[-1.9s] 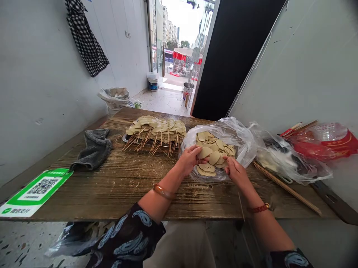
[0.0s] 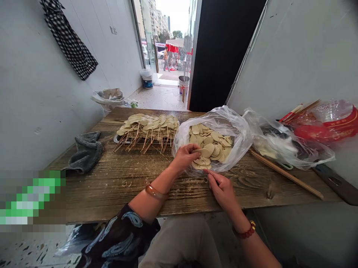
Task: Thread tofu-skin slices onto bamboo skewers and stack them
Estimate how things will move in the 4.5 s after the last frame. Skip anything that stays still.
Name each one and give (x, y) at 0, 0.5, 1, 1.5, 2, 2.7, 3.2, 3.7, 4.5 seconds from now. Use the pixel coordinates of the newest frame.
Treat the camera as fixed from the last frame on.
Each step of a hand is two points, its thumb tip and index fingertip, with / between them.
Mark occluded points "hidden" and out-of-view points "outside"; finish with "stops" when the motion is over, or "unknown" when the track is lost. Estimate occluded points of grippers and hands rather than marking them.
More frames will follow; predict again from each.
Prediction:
bamboo skewer: (210, 173) (209, 173) (210, 174) (209, 175) (210, 173) (211, 173) (211, 173) (212, 172) (225, 174)
oval tofu-skin slice: (202, 152) (204, 154) (205, 154) (204, 155) (206, 156) (209, 159) (209, 159) (210, 160) (217, 161)
left hand: (203, 154)/(202, 152) (204, 156)/(205, 155) (206, 155)/(203, 152) (206, 154)/(203, 153) (208, 155)/(205, 155) (207, 161)/(206, 161) (211, 157)/(208, 162) (213, 158)/(207, 164) (211, 146)/(214, 144)
right hand: (210, 175)/(203, 170) (209, 174)/(202, 170) (210, 176)/(203, 171) (209, 176)/(203, 173) (210, 175)/(204, 171) (211, 174)/(205, 174) (212, 175)/(206, 173) (213, 174)/(208, 172) (224, 169)/(216, 168)

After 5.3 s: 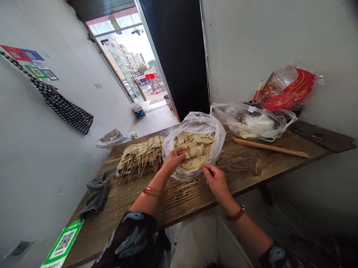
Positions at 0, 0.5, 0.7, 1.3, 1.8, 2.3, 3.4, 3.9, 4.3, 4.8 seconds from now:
bamboo skewer: (206, 170) (202, 171) (199, 174) (196, 179) stops
oval tofu-skin slice: (199, 162) (197, 165) (194, 169) (192, 175) stops
oval tofu-skin slice: (186, 154) (185, 161) (183, 158) (174, 157) (174, 157) (175, 157) (176, 158) stops
left hand: (186, 156)/(187, 152) (187, 159)/(184, 155) (183, 160)/(182, 153) (173, 157)/(173, 156) (173, 158)/(174, 156) (174, 158)/(174, 157) (174, 159)/(175, 158) (175, 159)/(176, 159) stops
right hand: (204, 168)/(199, 169) (201, 171)/(198, 172) (198, 175)/(196, 176) (197, 180)/(195, 182) (196, 180)/(195, 182) (195, 180)/(194, 183) (196, 180)/(193, 181) stops

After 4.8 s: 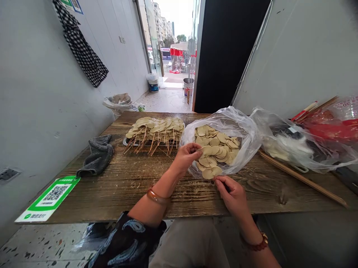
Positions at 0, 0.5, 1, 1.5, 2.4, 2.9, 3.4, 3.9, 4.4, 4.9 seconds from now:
bamboo skewer: (215, 179) (215, 180) (215, 179) (216, 179) (219, 177) (217, 176) (216, 175) (217, 175) (220, 175) (244, 179)
oval tofu-skin slice: (211, 173) (211, 172) (211, 172) (212, 172) (215, 170) (213, 167) (213, 166) (214, 166) (218, 168) (247, 165)
oval tofu-skin slice: (206, 150) (208, 151) (206, 151) (208, 151) (214, 160) (212, 157) (211, 156) (212, 156) (219, 158) (250, 156)
left hand: (205, 152)/(202, 150) (206, 154)/(203, 151) (206, 153)/(202, 151) (207, 155)/(202, 152) (217, 165)/(217, 163) (213, 159)/(212, 158) (214, 160)/(215, 156) (216, 158)/(218, 158) (216, 157)/(218, 156) (213, 152)/(211, 150)
right hand: (217, 181)/(212, 180) (218, 180)/(212, 180) (217, 181)/(211, 180) (218, 179)/(213, 182) (220, 177)/(215, 178) (219, 177)/(214, 179) (218, 177)/(213, 178) (219, 177)/(214, 179) (223, 176)/(218, 177) (248, 173)/(239, 172)

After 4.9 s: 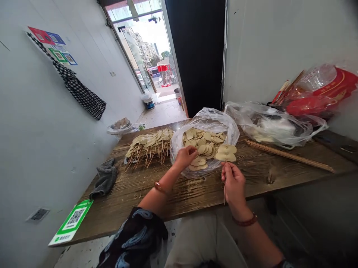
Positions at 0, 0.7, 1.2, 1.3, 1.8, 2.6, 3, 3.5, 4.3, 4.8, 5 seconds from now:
bamboo skewer: (225, 170) (225, 170) (220, 170) (220, 171) (216, 175) (211, 181) stops
oval tofu-skin slice: (225, 157) (224, 157) (219, 159) (218, 159) (213, 169) (207, 177) stops
oval tofu-skin slice: (227, 149) (224, 149) (218, 151) (218, 152) (210, 162) (203, 170) stops
small tofu-skin slice: hidden hidden (198, 150) (200, 156) (193, 156) (186, 152) (187, 152) (188, 151) (189, 154) stops
left hand: (198, 153)/(197, 151) (202, 148)/(201, 149) (200, 150)/(198, 149) (202, 156)/(199, 153) (194, 155)/(193, 153) (186, 152)/(186, 151) (186, 152)/(186, 152) (189, 153)/(188, 152) (187, 153)/(187, 152) (189, 154)/(190, 154) (190, 154)/(190, 153)
right hand: (227, 164)/(222, 165) (226, 164)/(219, 165) (221, 166)/(216, 167) (220, 166)/(215, 167) (216, 176)/(213, 178) (212, 182)/(209, 185) (211, 182)/(208, 184) stops

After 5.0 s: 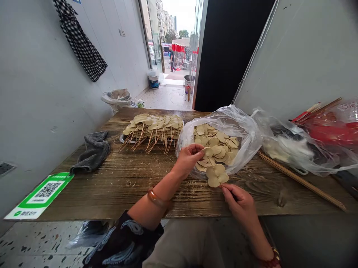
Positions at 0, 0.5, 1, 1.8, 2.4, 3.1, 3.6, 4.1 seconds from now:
bamboo skewer: (222, 186) (222, 186) (224, 183) (222, 184) (219, 182) (221, 183) (227, 179) (229, 180)
oval tofu-skin slice: (218, 180) (218, 180) (219, 178) (218, 179) (215, 176) (218, 179) (225, 173) (227, 174)
oval tofu-skin slice: (215, 171) (215, 171) (217, 169) (215, 169) (212, 167) (215, 171) (224, 164) (226, 165)
small tofu-skin slice: (208, 152) (208, 151) (214, 157) (212, 157) (208, 155) (212, 160) (222, 155) (224, 154)
left hand: (208, 152)/(205, 151) (208, 153)/(204, 152) (214, 158)/(211, 157) (215, 159)/(219, 158) (213, 155)/(215, 158) (217, 159)/(220, 162) (199, 148)/(200, 145) (197, 148)/(198, 148)
right hand: (224, 189)/(218, 188) (224, 189)/(218, 189) (226, 187)/(220, 186) (225, 187)/(218, 187) (223, 186)/(216, 186) (224, 186)/(217, 186) (230, 183)/(223, 181) (232, 183)/(223, 182)

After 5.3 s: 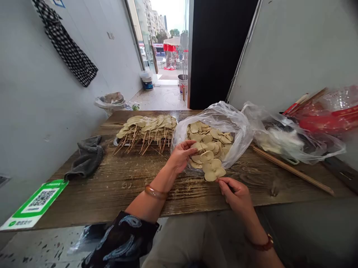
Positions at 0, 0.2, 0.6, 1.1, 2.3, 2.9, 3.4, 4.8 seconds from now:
left hand: (198, 149)/(195, 143) (196, 148)/(193, 140) (191, 144)/(187, 135) (191, 144)/(186, 135) (193, 145)/(188, 135) (193, 145)/(188, 135) (193, 146)/(190, 137) (194, 145)/(191, 141)

